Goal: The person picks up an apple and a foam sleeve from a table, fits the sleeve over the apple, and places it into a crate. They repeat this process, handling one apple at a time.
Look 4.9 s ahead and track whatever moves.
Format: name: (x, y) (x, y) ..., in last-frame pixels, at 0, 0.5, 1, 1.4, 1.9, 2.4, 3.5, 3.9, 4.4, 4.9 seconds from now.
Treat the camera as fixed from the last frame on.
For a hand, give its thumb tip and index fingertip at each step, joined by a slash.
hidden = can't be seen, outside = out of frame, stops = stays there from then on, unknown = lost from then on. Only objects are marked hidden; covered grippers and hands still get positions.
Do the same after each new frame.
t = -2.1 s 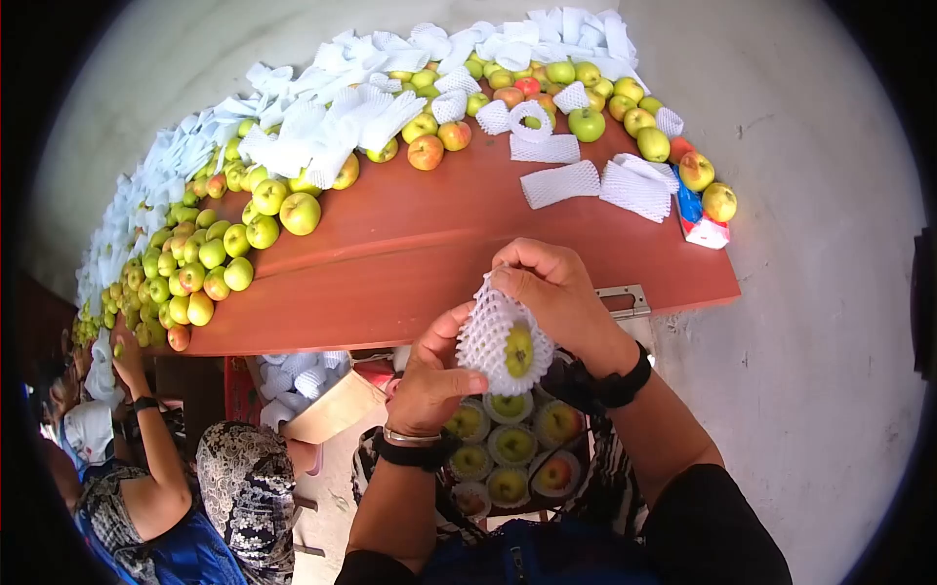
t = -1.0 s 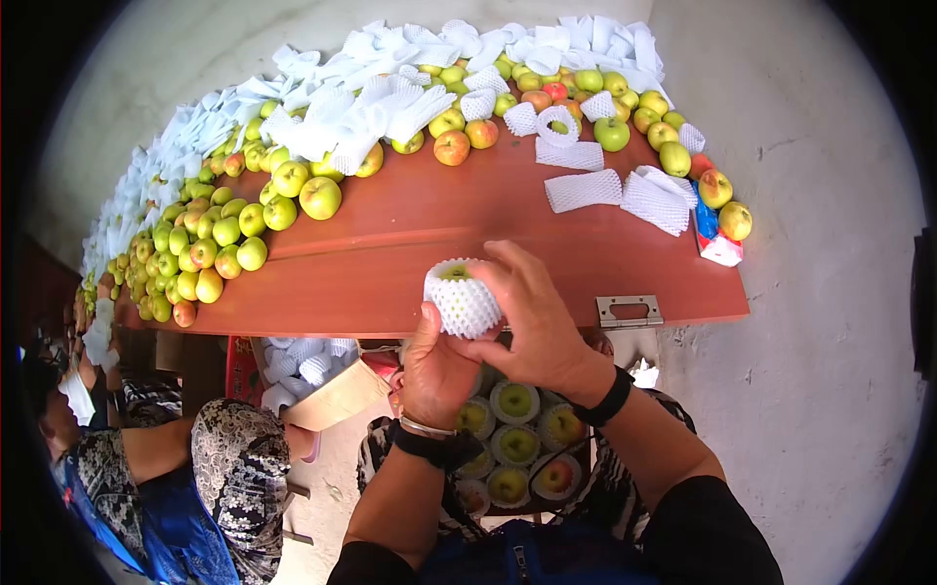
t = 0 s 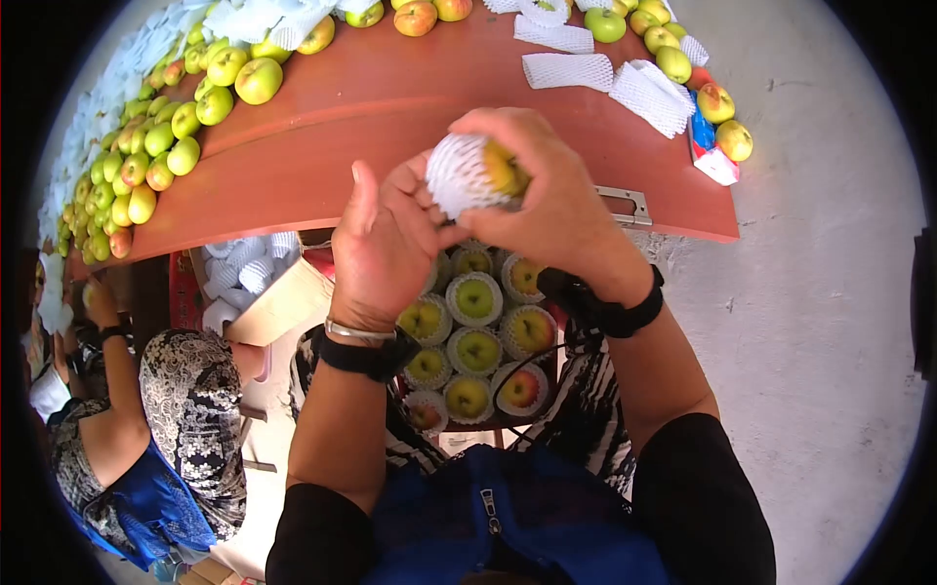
green apple in foam sleeve: (479, 175) (492, 288) (446, 249) (452, 252) (459, 255) stops
yellow-red apple: (414, 16) (414, 16) (414, 16) (414, 16) (414, 16) (414, 16) (410, 20) (412, 24) (376, 118) (359, 216)
white foam sleeve: (567, 70) (567, 70) (567, 70) (567, 70) (567, 70) (563, 70) (254, 190) (254, 189) (264, 187) (310, 173)
left hand: (347, 156)/(448, 147) (245, 195)/(299, 179) (221, 208)/(257, 195) (218, 211)/(251, 199) (228, 209)/(261, 199) (256, 199)/(280, 196) (249, 212)/(246, 206) (251, 210)/(245, 207) (261, 195)/(257, 202) (315, 178)/(297, 189)
right hand: (474, 211)/(464, 130) (491, 318)/(475, 263) (450, 268)/(441, 229) (447, 271)/(440, 236) (427, 241)/(442, 217) (535, 82)/(548, 73) (394, 43)/outside (404, 32)/(408, 8) (360, 121)/(350, 103) (351, 288)/(320, 164)

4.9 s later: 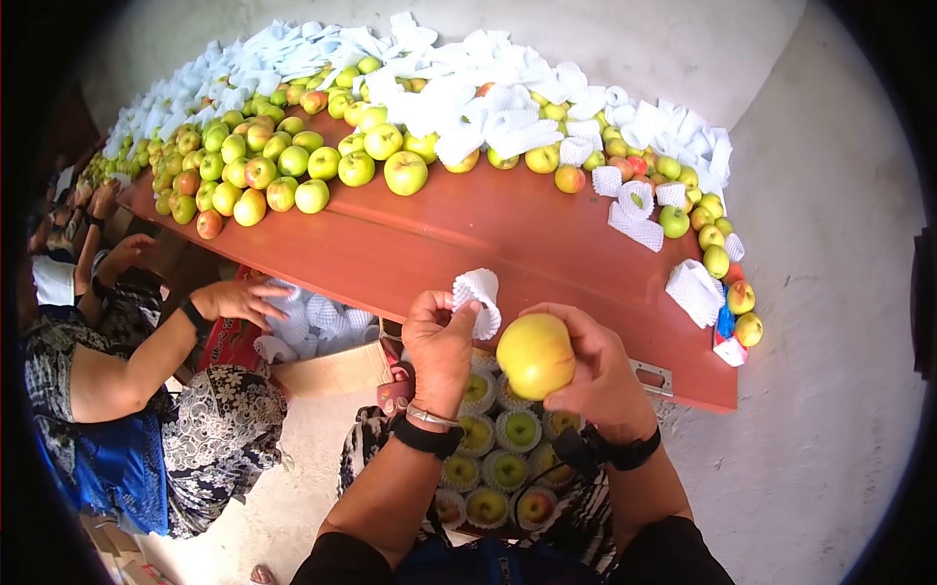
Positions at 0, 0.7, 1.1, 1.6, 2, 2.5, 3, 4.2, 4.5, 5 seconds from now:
yellow-red apple: (536, 355) (579, 320) (582, 321) (576, 330) (566, 328) (556, 319) (535, 319) (554, 333) stops
white foam sleeve: (477, 300) (532, 311) (558, 303) (556, 307) (561, 302) (571, 296) (563, 312) (562, 329) (558, 315) (560, 329)
left hand: (474, 303)/(460, 305) (540, 343)/(535, 336) (549, 346)/(549, 340) (550, 338)/(544, 329) (540, 333)/(535, 322) (544, 331)/(534, 302) (538, 334)/(522, 302) (550, 343)/(544, 310) (536, 331)/(542, 300) (528, 325)/(536, 291)
right hand: (545, 401)/(527, 314) (587, 344)/(572, 295) (559, 342)/(598, 300) (551, 357)/(587, 299) (547, 356)/(583, 303) (559, 347)/(589, 300) (578, 347)/(609, 310) (576, 341)/(576, 314) (549, 350)/(560, 308) (579, 349)/(595, 318)

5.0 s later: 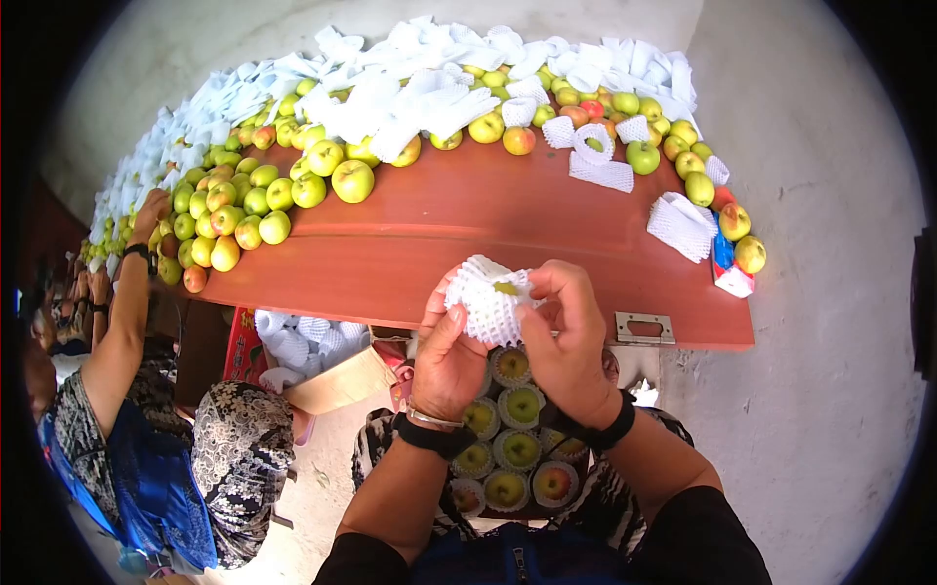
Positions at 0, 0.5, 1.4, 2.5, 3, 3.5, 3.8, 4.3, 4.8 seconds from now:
yellow-red apple: (490, 300) (520, 315) (530, 327) (538, 324) (500, 298) (520, 300) (522, 301) (529, 306) (541, 422)
white foam sleeve: (488, 300) (520, 315) (528, 329) (532, 323) (499, 312) (521, 300) (520, 305) (517, 308) (537, 432)
left hand: (456, 303)/(467, 266) (501, 319)/(504, 276) (538, 363)/(516, 290) (526, 368)/(515, 283) (459, 312)/(485, 271) (479, 307)/(506, 301) (437, 288)/(505, 272) (476, 304)/(516, 280) (417, 287)/(452, 286)
right hand: (519, 317)/(530, 279) (541, 299)/(546, 279) (550, 277)/(541, 282) (560, 275)/(550, 279) (544, 301)/(547, 294) (522, 327)/(537, 266) (555, 294)/(516, 274) (525, 346)/(528, 266) (555, 446)/(518, 405)

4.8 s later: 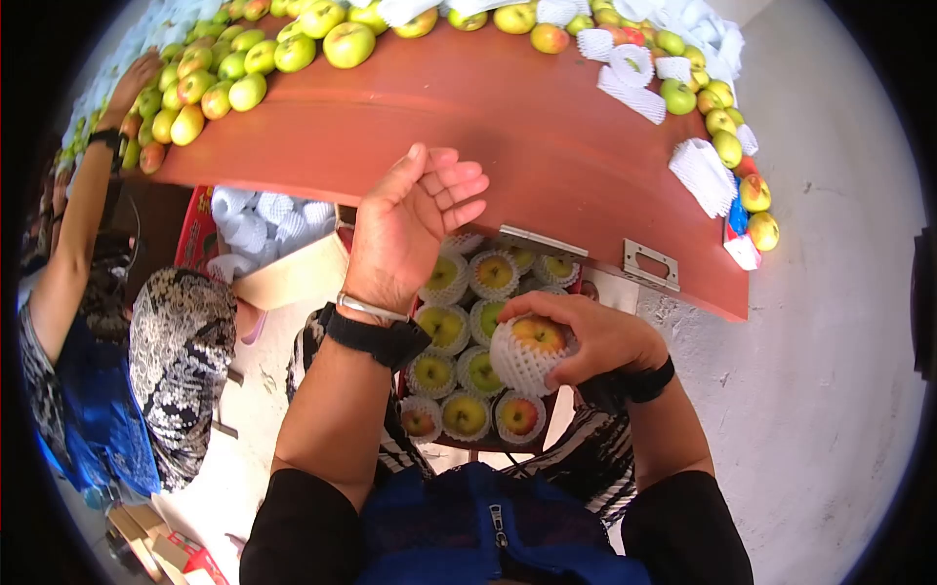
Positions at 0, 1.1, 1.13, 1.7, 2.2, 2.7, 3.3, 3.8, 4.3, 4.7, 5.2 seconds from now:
yellow-red apple: (533, 348) hidden hidden hidden (552, 261) (533, 270) stops
white foam sleeve: (529, 360) hidden hidden hidden (545, 263) (527, 271) (539, 275) stops
small yellow-red apple: (550, 38) (550, 38) (550, 38) (550, 38) (550, 38) (550, 38) (550, 38) (550, 38) (546, 39) (480, 116) (483, 163)
left hand: (409, 149)/(453, 157) (351, 166)/(387, 174) (350, 166)/(386, 174) (351, 146)/(385, 155) (350, 149)/(383, 158) (363, 154)/(394, 161) (367, 158)/(396, 165) (376, 163)/(404, 169) (375, 166)/(401, 170) (369, 171)/(390, 175) (373, 167)/(391, 173)
right hand: (548, 381)/(509, 321) (512, 239)/(520, 210) (512, 236)/(520, 210) (506, 228)/(517, 205) (540, 271)/(551, 236) (522, 293)/(540, 242) (512, 321)/(510, 287) (541, 55)/(562, 31) (530, 44)/(561, 36) (482, 138)/(488, 100) (565, 90)/(586, 69)

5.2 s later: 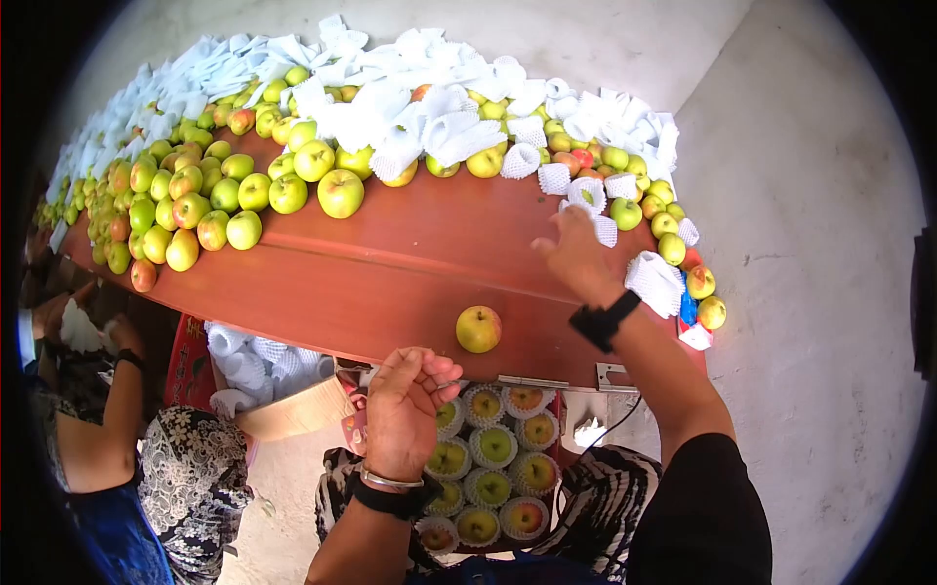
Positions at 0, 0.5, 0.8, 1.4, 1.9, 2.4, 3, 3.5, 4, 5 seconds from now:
rolled white foam sleeve: (587, 195) (541, 198) (449, 326) (506, 330) (544, 327) (536, 343) (567, 376) (586, 333) (542, 354) (384, 356)
left hand: (408, 352)/(424, 357) (418, 346)/(427, 347) (438, 353)/(430, 332) (475, 353)/(491, 344) (531, 377)/(512, 342) (495, 358)/(502, 331) (544, 393)/(549, 370) (491, 359)/(489, 365) (517, 368)/(510, 335) (360, 377)/(352, 372)
right hand: (539, 243)/(555, 220) (543, 259)/(545, 230) (468, 407)/(458, 386) (520, 363)/(528, 348) (548, 371)/(558, 360) (569, 377)/(564, 369) (598, 333)/(587, 336) (631, 323)/(637, 316) (613, 350)/(616, 330) (504, 341)/(514, 310)

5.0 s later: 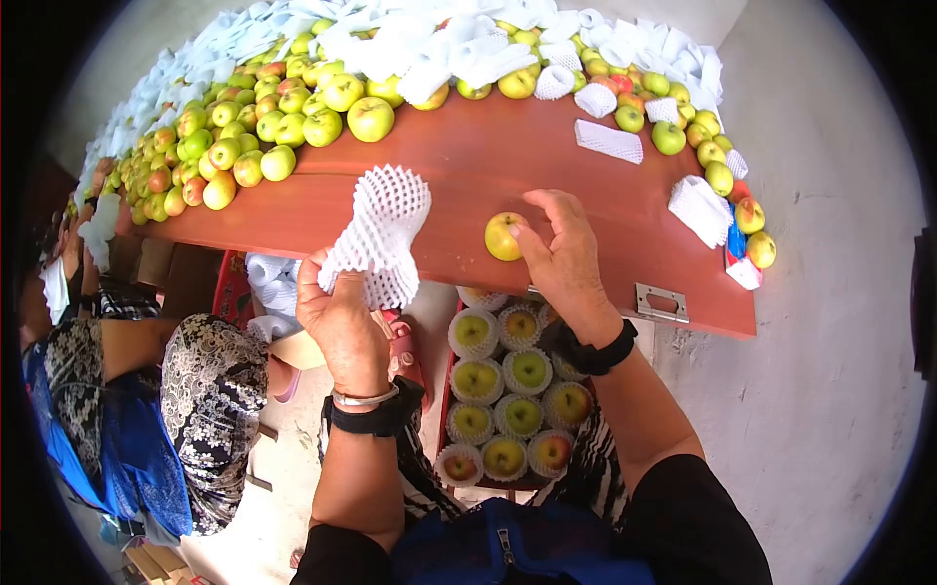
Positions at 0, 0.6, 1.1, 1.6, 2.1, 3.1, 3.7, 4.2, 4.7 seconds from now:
small yellow-red apple: (507, 235) (521, 218) (497, 295) (549, 232) (518, 231) (502, 248) (490, 243) (517, 254) (507, 249)
rolled white foam sleeve: (379, 234) (392, 210) (472, 206) (512, 206) (512, 200) (513, 231) (514, 232) (537, 248) (511, 245)
left hand: (356, 256)/(346, 250) (373, 233)/(370, 231) (459, 237)/(444, 239) (508, 269)/(500, 260) (486, 250)/(477, 235) (486, 256)/(472, 225) (505, 256)/(471, 222) (524, 271)/(508, 226) (508, 266)/(492, 227)
right hand: (516, 233)/(527, 201) (510, 243)/(515, 196) (504, 338)/(493, 254) (523, 263)/(568, 202) (522, 266)/(553, 198) (542, 275)/(536, 218) (550, 247)/(572, 199) (563, 236)/(559, 231) (518, 279)/(520, 234)

